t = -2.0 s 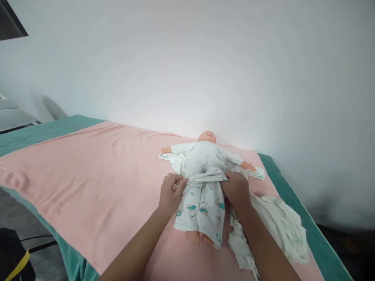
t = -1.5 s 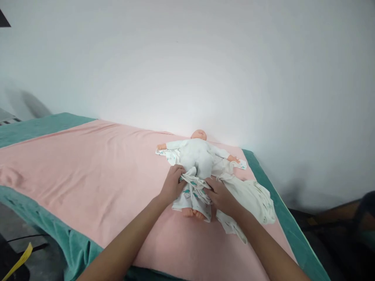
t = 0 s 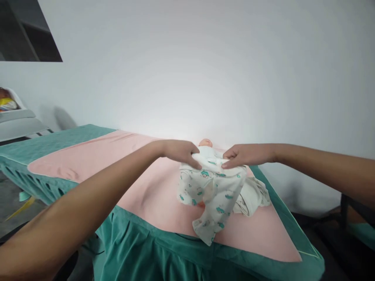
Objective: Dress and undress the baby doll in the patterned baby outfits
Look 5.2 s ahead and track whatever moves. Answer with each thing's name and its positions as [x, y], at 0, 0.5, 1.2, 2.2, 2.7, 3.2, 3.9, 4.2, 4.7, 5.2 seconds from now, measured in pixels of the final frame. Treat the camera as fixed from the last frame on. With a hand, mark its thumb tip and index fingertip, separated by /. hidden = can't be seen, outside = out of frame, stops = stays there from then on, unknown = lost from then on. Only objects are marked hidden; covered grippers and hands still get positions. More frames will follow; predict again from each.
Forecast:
baby doll: [206, 152] [206, 152] [206, 152] [196, 149] [159, 145] [160, 147] stops
white baby pants with teal print: [211, 189] [208, 171] [188, 163] [181, 183] stops
white baby shirt with teal print: [187, 159] [187, 159] [187, 159] [187, 159] [187, 159] [194, 161] [195, 163] [194, 162] [195, 161] [196, 166]
left hand: [200, 169]/[192, 163] [195, 131]/[183, 139] [187, 162]/[184, 159] [196, 149]/[197, 154] [153, 143]/[157, 148] [159, 142]/[156, 143] [173, 146]/[171, 138] [172, 144]/[169, 138] [186, 159]/[188, 157] [182, 186]/[183, 185]
right hand: [223, 170]/[237, 167] [228, 136]/[235, 146] [185, 133]/[188, 129] unknown

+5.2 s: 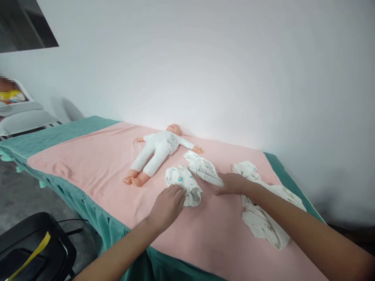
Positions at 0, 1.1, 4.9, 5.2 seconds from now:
white baby pants with teal print: [184, 184] [209, 209] hidden hidden
white baby shirt with teal print: [203, 169] [278, 236] hidden hidden
cream baby jacket with green print: [267, 191] hidden [261, 184] [219, 190]
left hand: [184, 196]/[186, 194] [196, 139]/[194, 141] [204, 256]/[208, 239] [214, 193]/[218, 184]

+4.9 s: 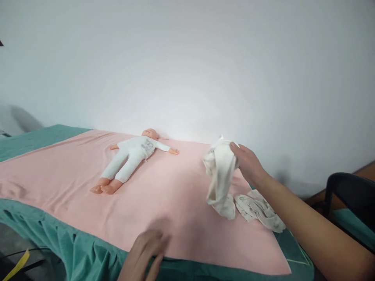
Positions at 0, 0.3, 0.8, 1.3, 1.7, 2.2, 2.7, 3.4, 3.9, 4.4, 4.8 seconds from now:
cream baby jacket with green print: [221, 173] [189, 184] [190, 191] [193, 173] [178, 187] [186, 188] [190, 172] [193, 192] [197, 184] [195, 182] [194, 175]
left hand: [167, 239]/[172, 225] [180, 185]/[185, 178] [172, 184]/[180, 177] [172, 187]/[181, 184] [165, 142]/[164, 151] [173, 151]/[168, 154] [152, 154]/[150, 158] [185, 171]/[185, 165] [185, 158]/[184, 152] [185, 161]/[182, 155] [184, 171]/[182, 164]
right hand: [231, 144]/[228, 153] [194, 174]/[199, 175] [193, 164]/[195, 169] [191, 135]/[195, 141] [209, 182]/[213, 180] [175, 155]/[191, 156] [211, 159]/[221, 166] [197, 172]/[199, 171] [202, 160]/[208, 154] [200, 163]/[205, 158] [192, 174]/[198, 167]

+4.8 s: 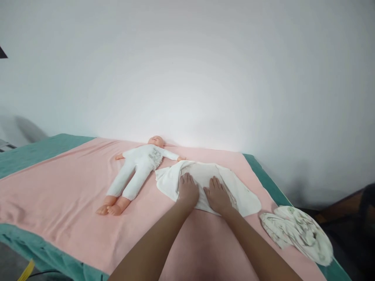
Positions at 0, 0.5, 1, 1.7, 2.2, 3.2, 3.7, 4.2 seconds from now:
baby doll: [145, 158] [145, 158] [143, 159] [197, 164] [211, 176] [209, 180] [208, 176] [208, 176]
cream baby jacket with green print: [204, 185] [202, 193] [202, 193] [202, 193] [202, 193] [190, 193] [188, 190] [184, 188]
left hand: [196, 184]/[192, 175] [160, 165]/[160, 158] [131, 153]/[136, 161] [184, 160]/[189, 161] [197, 174]/[196, 173] [169, 167]/[171, 170] [174, 166]/[173, 166] [175, 167]/[176, 167]
right hand: [205, 187]/[211, 179] [185, 164]/[187, 158] unknown

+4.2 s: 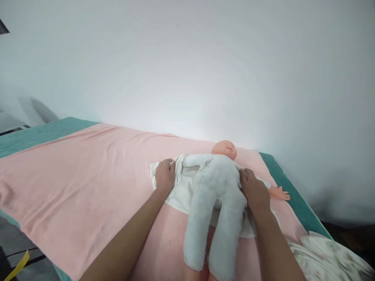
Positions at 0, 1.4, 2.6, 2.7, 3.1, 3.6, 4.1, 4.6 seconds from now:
baby doll: [219, 181] [219, 181] [204, 168] [204, 167] [201, 167] [204, 175] [202, 172] [202, 172]
cream baby jacket with green print: [185, 185] [194, 173] [227, 197] [227, 196] [234, 187] [217, 177] [198, 180] [202, 181]
left hand: [173, 162]/[174, 162] [181, 193]/[186, 191] [237, 167]/[240, 164] [234, 165]/[238, 162] [233, 174]/[235, 169] [222, 159]/[219, 158] [213, 155]/[215, 153] [194, 157]/[197, 152]
right hand: [241, 172]/[242, 170] [223, 171]/[222, 165] [253, 180]/[256, 185] [257, 177]/[260, 182] [280, 161]/[281, 166] [222, 159]/[219, 153] [206, 172]/[202, 164] [205, 167]/[204, 158]

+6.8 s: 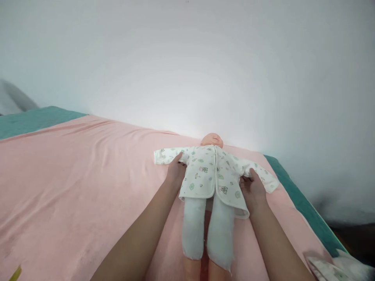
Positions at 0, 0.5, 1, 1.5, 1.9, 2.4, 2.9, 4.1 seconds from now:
cream baby pants with green print: [340, 269] [340, 269] [340, 269] [340, 269] [340, 269] [340, 269] [340, 269] [353, 280]
left hand: [183, 152]/[192, 154] [155, 153]/[156, 152] [151, 154]/[153, 153] [168, 159]/[167, 150] [199, 177]/[203, 170] [205, 187]/[209, 171] [204, 193]/[209, 185] [165, 203]/[164, 200]
right hand: [249, 167]/[247, 167] [264, 170]/[266, 169] [272, 175]/[277, 176] [251, 166]/[256, 158] [215, 149]/[219, 154] [215, 157]/[216, 152] [221, 190]/[220, 182] outside

